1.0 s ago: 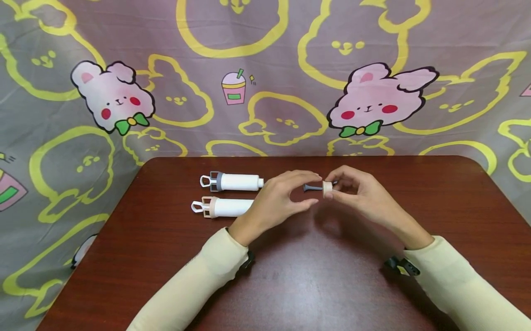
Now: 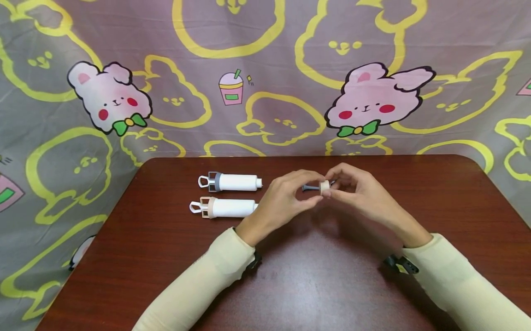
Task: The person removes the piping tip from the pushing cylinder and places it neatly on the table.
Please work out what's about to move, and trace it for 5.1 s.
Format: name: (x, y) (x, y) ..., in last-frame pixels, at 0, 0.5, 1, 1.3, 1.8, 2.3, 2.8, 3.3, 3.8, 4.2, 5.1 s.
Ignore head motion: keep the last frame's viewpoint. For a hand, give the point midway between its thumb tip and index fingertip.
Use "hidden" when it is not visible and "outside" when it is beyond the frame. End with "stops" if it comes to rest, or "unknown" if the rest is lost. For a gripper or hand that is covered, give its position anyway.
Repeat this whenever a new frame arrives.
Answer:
beige piping tip: hidden (331, 189) (329, 188) (328, 188) (326, 190) (316, 191) stops
right hand: (323, 188) (328, 189) (334, 191) (333, 192) (332, 192) (331, 193) (330, 193) (327, 189) (325, 188) (324, 189) (328, 188)

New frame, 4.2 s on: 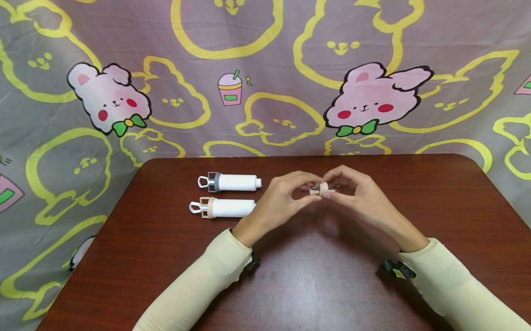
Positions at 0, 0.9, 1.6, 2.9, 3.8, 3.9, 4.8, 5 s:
beige ring cap: (324, 189) (326, 189) (332, 189) (336, 201) (337, 210) stops
beige piping tip: (314, 192) (311, 191) (305, 191) (310, 207) (310, 209) (310, 209) (313, 212) (315, 212)
left hand: (324, 191) (315, 189) (304, 191) (308, 209) (309, 210) (309, 210) (310, 213) (312, 213)
right hand: (323, 188) (327, 188) (331, 190) (334, 202) (336, 211) stops

